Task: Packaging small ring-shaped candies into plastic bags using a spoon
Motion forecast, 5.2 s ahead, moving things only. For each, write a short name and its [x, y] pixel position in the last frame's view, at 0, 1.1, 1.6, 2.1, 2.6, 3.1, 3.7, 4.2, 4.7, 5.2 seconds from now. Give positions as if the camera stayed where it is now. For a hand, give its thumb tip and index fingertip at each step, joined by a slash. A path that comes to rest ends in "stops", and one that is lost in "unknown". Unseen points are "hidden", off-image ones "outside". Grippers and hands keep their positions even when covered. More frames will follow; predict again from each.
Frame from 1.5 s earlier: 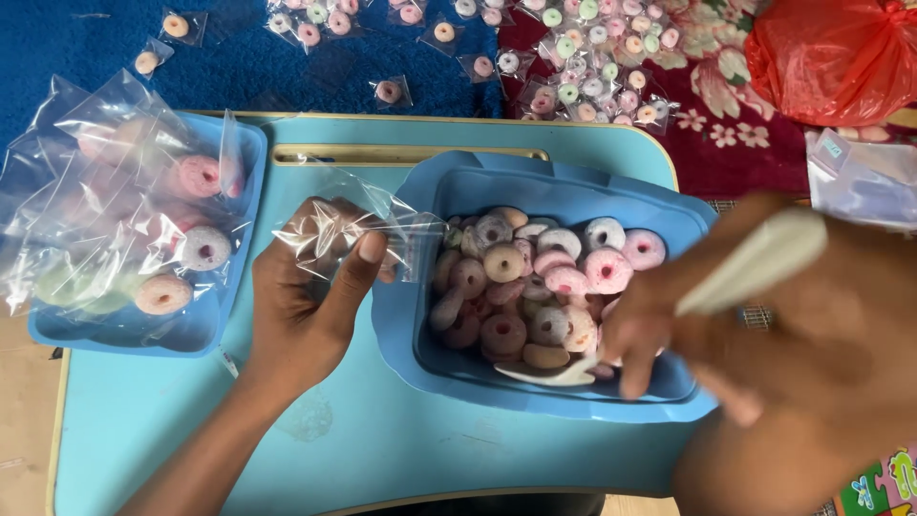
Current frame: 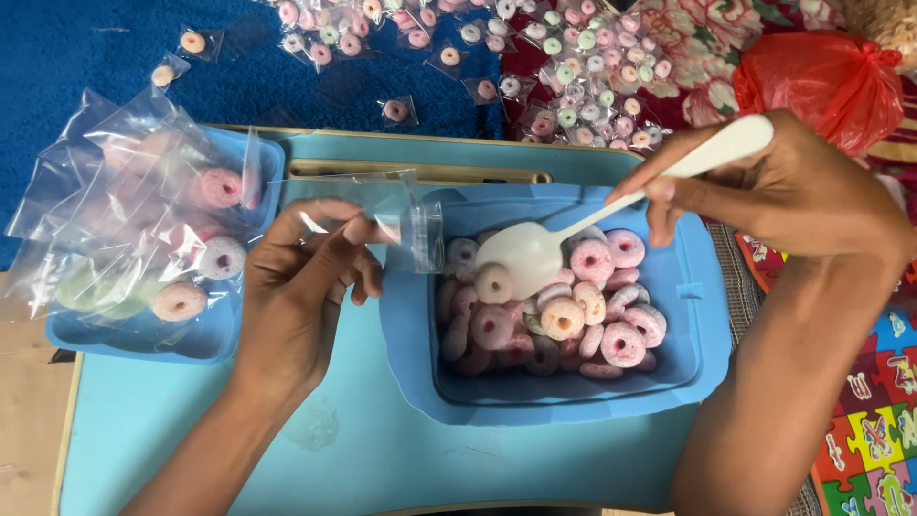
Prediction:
white plastic spoon: [616, 206] [599, 183] [658, 144] [660, 162] [650, 165] [651, 159] [700, 212] [728, 198] [621, 243] [613, 277]
small clear plastic bag: [375, 222] [390, 235] [433, 280] [451, 316] [450, 316] [458, 309] [464, 336] [434, 314] [455, 297] [516, 270]
pale peach ring candy: [494, 284] [478, 268] [508, 214] [490, 258] [477, 273] [466, 263] [453, 315] [427, 322] [446, 327] [514, 285]
left hand: [359, 234]/[357, 218] [401, 264]/[394, 252] [429, 295]/[425, 290] [445, 298]/[440, 319] [448, 304]/[441, 327] [459, 415]/[435, 226] [453, 330]/[464, 293] [429, 306]/[415, 242] [452, 299]/[431, 228] [505, 242]/[499, 217]
right hand: [655, 192]/[614, 191] [643, 139]/[623, 170] [723, 88]/[712, 137] [711, 105]/[697, 167] [699, 110]/[682, 166] [701, 103]/[681, 164] [704, 180]/[663, 194] [765, 147]/[725, 178] [664, 208]/[674, 218] [544, 277]/[532, 235]

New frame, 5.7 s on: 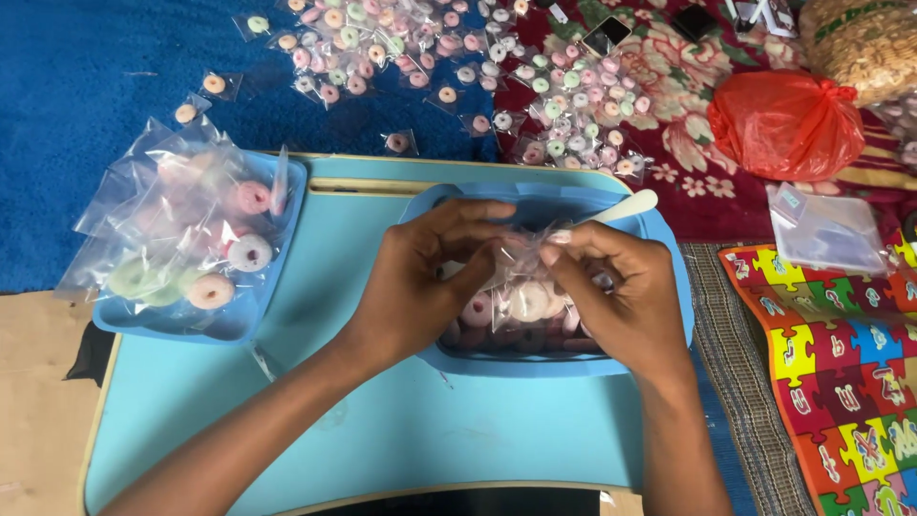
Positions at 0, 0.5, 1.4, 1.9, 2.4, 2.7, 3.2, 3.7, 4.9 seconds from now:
small clear plastic bag: [526, 284] [539, 280] [522, 274] [522, 277] [523, 284] [522, 287] [524, 291] [515, 285] [501, 286]
pale peach ring candy: [527, 301] [544, 302] [510, 290] [511, 294] [511, 302] [508, 310] [511, 311] [505, 303] [496, 302]
left hand: [498, 247]/[514, 212] [512, 262]/[517, 223] [511, 252]/[518, 256] [520, 266]/[542, 262] [515, 275]/[538, 277] [519, 277]/[530, 284] [516, 286]/[523, 290] [497, 274]/[508, 282] [482, 273]/[495, 275]
right hand: [547, 251]/[556, 274] [563, 245]/[561, 245] [563, 248]/[602, 229] [540, 252]/[534, 243] [541, 264]/[542, 264] [542, 266]/[544, 266] [548, 260]/[551, 262] [753, 219]/[737, 221] [789, 195]/[760, 198]

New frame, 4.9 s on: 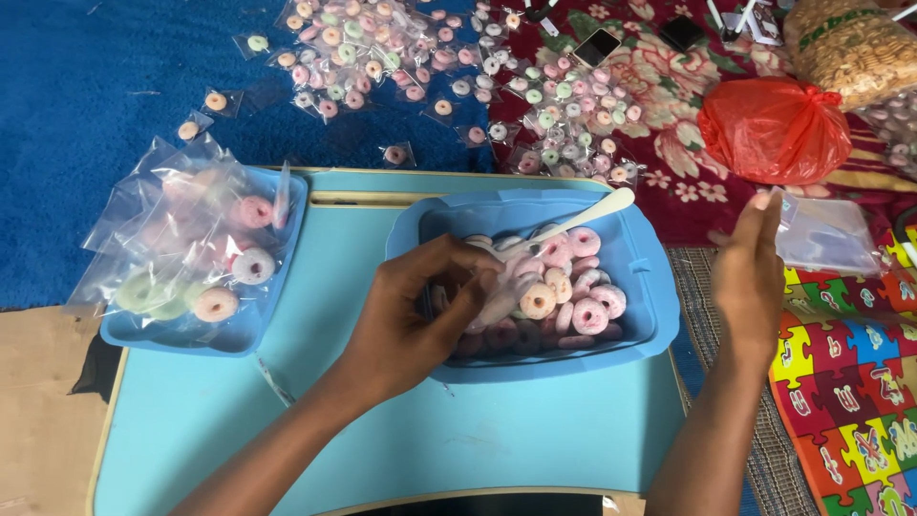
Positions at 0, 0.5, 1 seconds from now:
right hand: [776, 197]/[751, 200] [776, 201]/[753, 184] [579, 267]/[563, 215]

